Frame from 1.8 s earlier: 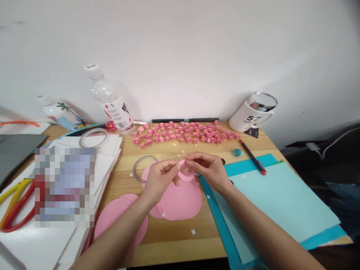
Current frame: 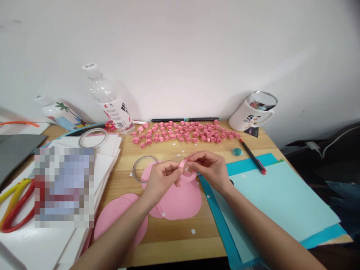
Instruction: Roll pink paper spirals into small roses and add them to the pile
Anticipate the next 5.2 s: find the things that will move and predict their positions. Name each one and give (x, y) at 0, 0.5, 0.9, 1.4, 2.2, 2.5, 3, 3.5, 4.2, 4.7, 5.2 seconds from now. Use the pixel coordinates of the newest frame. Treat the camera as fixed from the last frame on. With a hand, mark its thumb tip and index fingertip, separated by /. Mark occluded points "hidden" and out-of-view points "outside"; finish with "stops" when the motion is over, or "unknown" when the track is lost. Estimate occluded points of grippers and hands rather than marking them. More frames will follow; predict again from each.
pink paper spiral rose: (186, 168) (185, 169) (185, 167) (185, 167) (185, 168) (184, 166) (185, 167) (185, 167) (185, 165) (183, 165) (185, 161)
left hand: (200, 168)/(201, 172) (198, 167)/(201, 165) (198, 166)/(202, 162) (200, 169)/(202, 164) (199, 167)/(200, 164) (197, 167)/(199, 163) (199, 168)/(199, 170) (198, 167)/(201, 170) (199, 167)/(198, 164) (197, 164)/(194, 164) (197, 164)/(194, 162)
right hand: (203, 164)/(206, 161) (203, 162)/(204, 159) (204, 159)/(202, 155) (203, 163)/(205, 161) (202, 165)/(205, 162) (202, 162)/(202, 159) (201, 167)/(203, 163) (200, 167)/(203, 167) (200, 167)/(201, 164) (198, 168)/(199, 160) (198, 167)/(200, 169)

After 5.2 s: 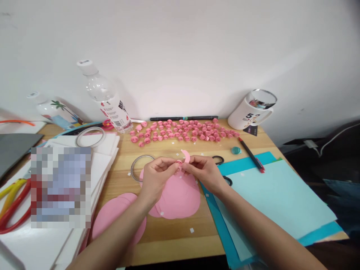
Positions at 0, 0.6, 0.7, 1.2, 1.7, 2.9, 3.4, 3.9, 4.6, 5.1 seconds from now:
pink paper spiral rose: (183, 160) (180, 166) (180, 166) (179, 165) (180, 165) (176, 161) (179, 164) (180, 164) (180, 164) (177, 169)
left hand: (195, 163)/(193, 161) (197, 166)/(188, 152) (197, 166)/(190, 154) (195, 167)/(193, 165) (194, 168)/(194, 163) (190, 160)/(189, 158) (194, 163)/(191, 160) (196, 163)/(193, 160) (197, 164)/(194, 162) (194, 168)/(191, 159)
right hand: (196, 166)/(198, 169) (198, 164)/(197, 166) (198, 164)/(196, 166) (198, 167)/(194, 164) (198, 168)/(196, 163) (192, 172)/(194, 167) (195, 168)/(198, 164) (197, 165)/(200, 162) (196, 165)/(197, 163) (197, 168)/(197, 166)

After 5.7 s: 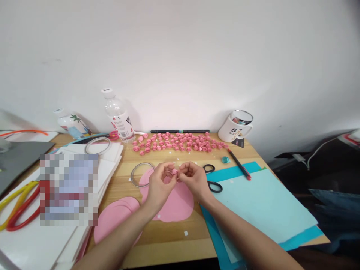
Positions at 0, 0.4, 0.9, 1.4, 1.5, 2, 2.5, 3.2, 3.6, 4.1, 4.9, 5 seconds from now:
pink paper spiral rose: (175, 173) (174, 173) (176, 172) (177, 170) (173, 169) (140, 151) (153, 159) (155, 160) (148, 157) (146, 156) (143, 154) (141, 153)
thin white tape roll: (142, 175) (142, 175) (142, 175) (142, 175) (142, 175) (149, 171) (165, 167) (165, 168) (163, 168) (161, 167) (159, 164) (158, 164)
small black-handled scissors: (209, 178) (209, 178) (209, 178) (209, 178) (209, 178) (209, 178) (209, 178) (209, 178) (202, 178) (213, 169) (176, 189) (175, 189)
left hand: (191, 173)/(189, 166) (190, 172)/(188, 165) (192, 171)/(192, 171) (190, 170)/(191, 166) (187, 168)/(189, 165) (156, 152)/(155, 145) (168, 161)/(168, 155) (169, 163)/(172, 159) (165, 159)/(165, 155) (163, 158)/(162, 154) (159, 156)/(158, 152) (157, 155)/(157, 151)
right hand: (191, 172)/(195, 170) (189, 173)/(193, 173) (191, 173)/(194, 172) (191, 169)/(194, 170) (189, 168)/(192, 169) (166, 178)/(164, 181) (182, 173)/(186, 158) (205, 174)/(196, 164) (230, 180)/(215, 171) (225, 179)/(222, 159) (183, 197)/(183, 174) (184, 195)/(185, 174)

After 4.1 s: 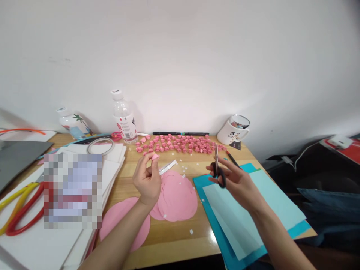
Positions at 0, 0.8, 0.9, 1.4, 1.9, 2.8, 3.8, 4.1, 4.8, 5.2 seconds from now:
pink paper spiral rose: (154, 157) (151, 154) (149, 154) (158, 159) (165, 160) (157, 157) (159, 158) (161, 159) (175, 165) (179, 168)
thin white tape roll: (166, 168) (164, 165) (163, 164) (170, 168) (175, 174) (170, 171) (171, 170) (171, 171) (177, 176) (176, 181)
small black-handled scissors: (218, 170) (182, 189) (182, 188) (186, 182) (198, 173) (186, 182) (189, 181) (189, 183) (211, 180) (210, 183)
left hand: (171, 159)/(170, 155) (167, 157)/(165, 153) (165, 155)/(164, 152) (173, 161)/(172, 157) (180, 162)/(178, 158) (176, 155)/(173, 155) (174, 161)/(173, 157) (175, 163)/(175, 159) (187, 168)/(192, 165) (192, 170)/(196, 170)
right hand: (231, 179)/(226, 159) (191, 196)/(190, 174) (192, 195)/(192, 174) (193, 188)/(194, 171) (203, 173)/(205, 163) (207, 186)/(195, 174) (196, 190)/(201, 175) (194, 189)/(197, 177) (229, 181)/(222, 171) (233, 185)/(222, 177)

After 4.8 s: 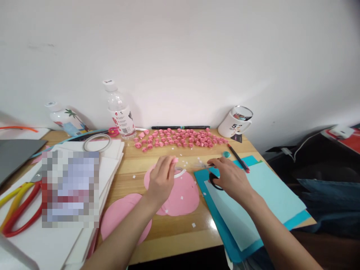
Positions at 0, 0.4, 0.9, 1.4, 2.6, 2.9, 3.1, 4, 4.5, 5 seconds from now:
pink paper spiral rose: (175, 160) (178, 163) (174, 160) (173, 159) (179, 161) (183, 165) stops
left hand: (187, 163)/(192, 160) (192, 165)/(196, 165) (190, 159)/(190, 159) (190, 159)/(189, 157) (194, 160)/(194, 161) (196, 163)/(198, 164) (197, 164)/(198, 164) (197, 166)/(199, 168) (200, 163)/(199, 168) (196, 164)/(199, 167)
right hand: (230, 175)/(223, 165) (235, 178)/(222, 170) (220, 165)/(219, 167) (218, 164)/(218, 168) (198, 160)/(200, 160) (200, 163)/(201, 168) (201, 164)/(201, 168) (199, 166)/(200, 163) stops

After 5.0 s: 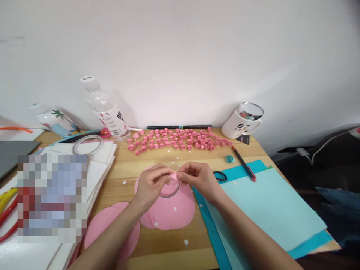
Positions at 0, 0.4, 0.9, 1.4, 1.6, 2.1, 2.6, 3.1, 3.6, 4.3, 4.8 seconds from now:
left hand: (187, 174)/(192, 176) (187, 175)/(192, 177) (188, 174)/(191, 177) (187, 175)/(192, 176) (188, 174)/(193, 176) (189, 175)/(191, 176) (187, 172)/(188, 174) (185, 170)/(185, 169) (187, 170)/(188, 170) (190, 173)/(190, 176) (190, 180)/(191, 179)

